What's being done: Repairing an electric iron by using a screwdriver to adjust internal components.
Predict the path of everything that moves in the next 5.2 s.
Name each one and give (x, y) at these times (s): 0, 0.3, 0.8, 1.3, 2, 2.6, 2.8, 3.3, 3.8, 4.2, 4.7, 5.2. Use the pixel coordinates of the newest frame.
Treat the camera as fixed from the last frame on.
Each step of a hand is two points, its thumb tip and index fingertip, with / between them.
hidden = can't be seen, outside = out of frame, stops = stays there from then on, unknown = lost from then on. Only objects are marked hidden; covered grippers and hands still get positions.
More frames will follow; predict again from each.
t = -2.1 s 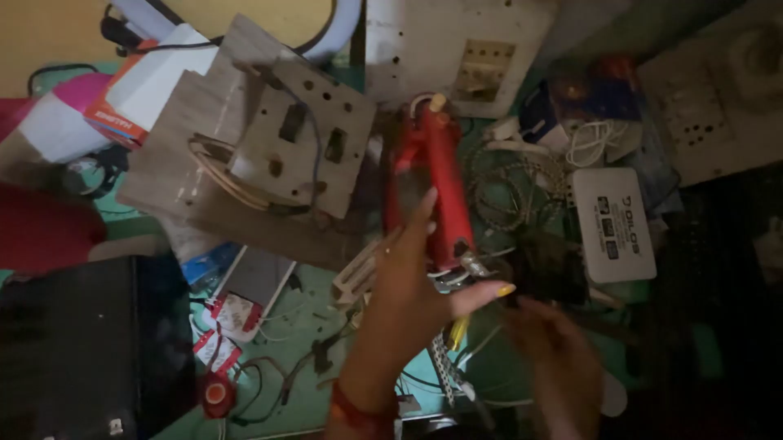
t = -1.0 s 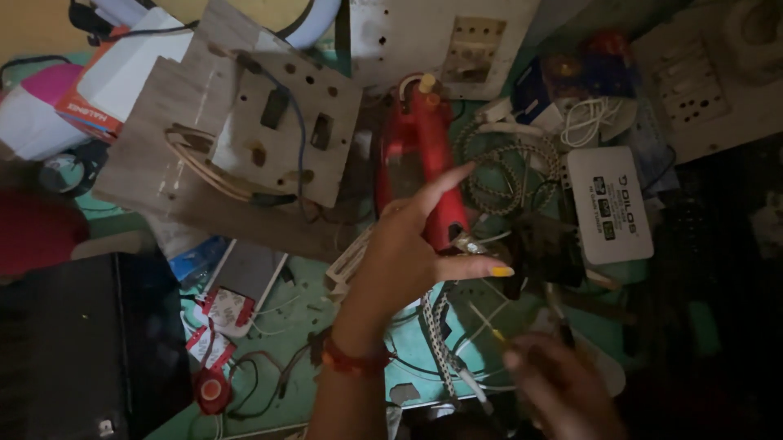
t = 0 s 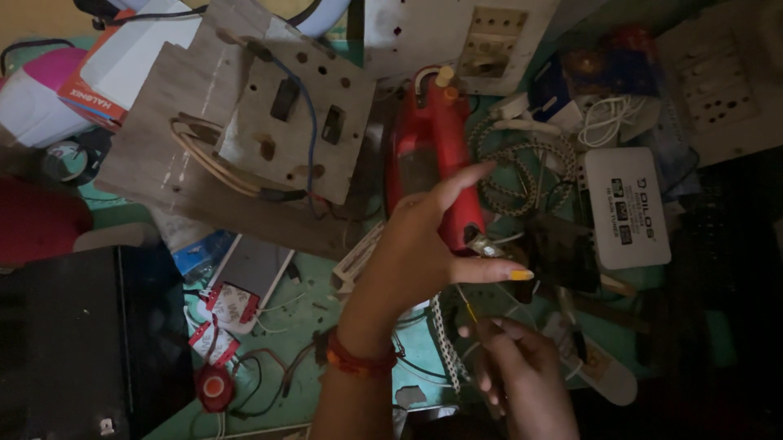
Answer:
yellow-handled screwdriver: (477, 325) (478, 323) (479, 322) (480, 329) (461, 316) (455, 308) (458, 307) (462, 322) (448, 305) (445, 312) (437, 304) (431, 298)
left hand: (520, 281)/(490, 166) (522, 281)/(491, 167) (523, 280)/(491, 165) (518, 272)/(488, 172) (517, 263)/(486, 173) (517, 263)/(485, 171) (518, 260)/(484, 170) (520, 265)/(487, 166) (513, 251)/(483, 167) (512, 258)/(480, 164) stops
right hand: (482, 316)/(464, 337) (484, 314)/(465, 337) (486, 317)/(466, 337) (493, 324)/(469, 333) (473, 317)/(447, 310) (454, 315)/(439, 307) (449, 313)/(441, 299) (474, 311)/(474, 320) (466, 316)/(449, 302) (458, 309)/(431, 292) (446, 300)/(420, 302) (473, 310)/(474, 306)

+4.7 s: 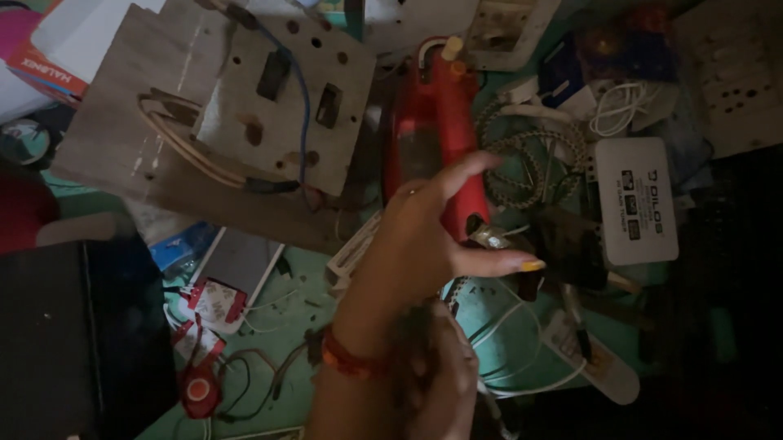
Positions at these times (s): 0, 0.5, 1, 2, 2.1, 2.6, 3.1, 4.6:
yellow-handled screwdriver: (443, 320) (437, 312) (432, 304) (446, 310) (448, 310) (446, 320) (444, 305) (445, 303)
right hand: (448, 305)/(419, 306) (477, 318)/(480, 316) (445, 317)/(421, 299) (465, 310)/(458, 302) (462, 311)/(457, 308) (464, 312)/(438, 291) (439, 310)/(437, 286) (439, 307)/(425, 280)

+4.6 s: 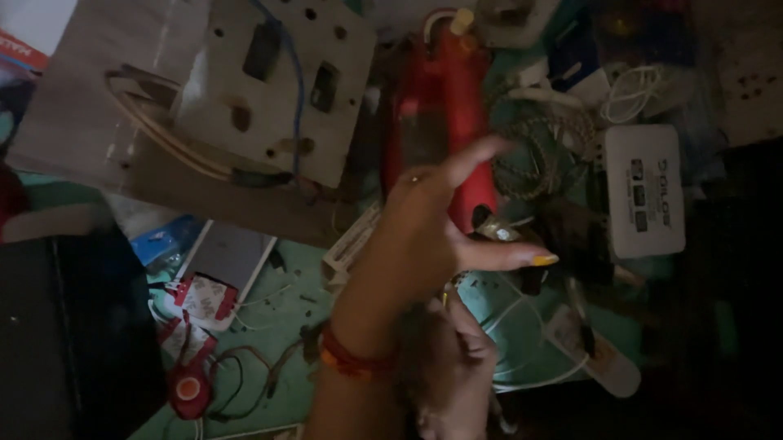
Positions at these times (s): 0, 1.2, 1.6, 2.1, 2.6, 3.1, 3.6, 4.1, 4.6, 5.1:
yellow-handled screwdriver: (447, 303) (460, 322) (455, 303) (452, 304) (456, 315) (453, 308) (463, 326) (501, 299) (512, 295) (507, 301)
left hand: (541, 263)/(507, 148) (547, 269)/(512, 150) (548, 266)/(516, 148) (543, 267)/(507, 150) (544, 274)/(507, 152) (548, 263)/(515, 154) (509, 205)/(514, 152) (462, 162)/(511, 152) stops
right hand: (439, 307)/(425, 278) (480, 310)/(449, 288) (446, 309)/(430, 292) (451, 311)/(440, 293) (475, 315)/(454, 302) (445, 303)/(436, 289) (450, 317)/(458, 294) (478, 289)/(472, 257) (493, 292)/(476, 253) (482, 303)/(469, 248)

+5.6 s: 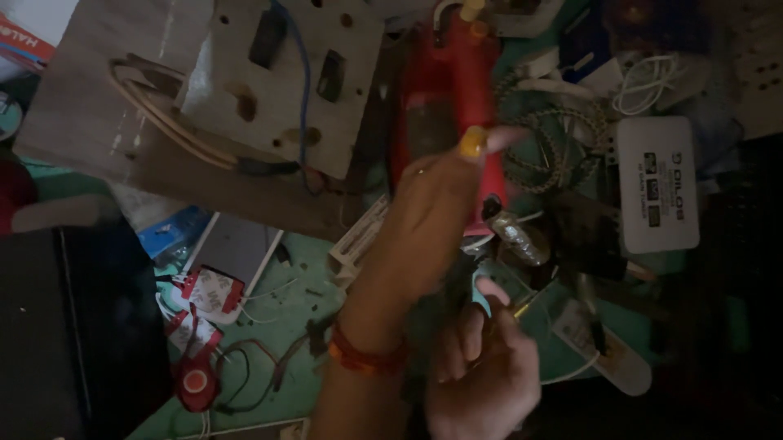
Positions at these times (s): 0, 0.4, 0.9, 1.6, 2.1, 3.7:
yellow-handled screwdriver: (516, 315) (488, 319) (452, 314) (450, 324) (453, 324) (518, 318)
left hand: (460, 140)/(522, 134) (454, 142)/(521, 132) (453, 146)/(512, 133) (450, 141)/(515, 135) (453, 138)/(518, 132) (424, 186)/(456, 153)
right hand: (507, 312)/(482, 282) (488, 330)/(483, 298) (457, 322)/(453, 292) (467, 313)/(449, 281) (472, 308)/(446, 279) (534, 330)/(504, 317)

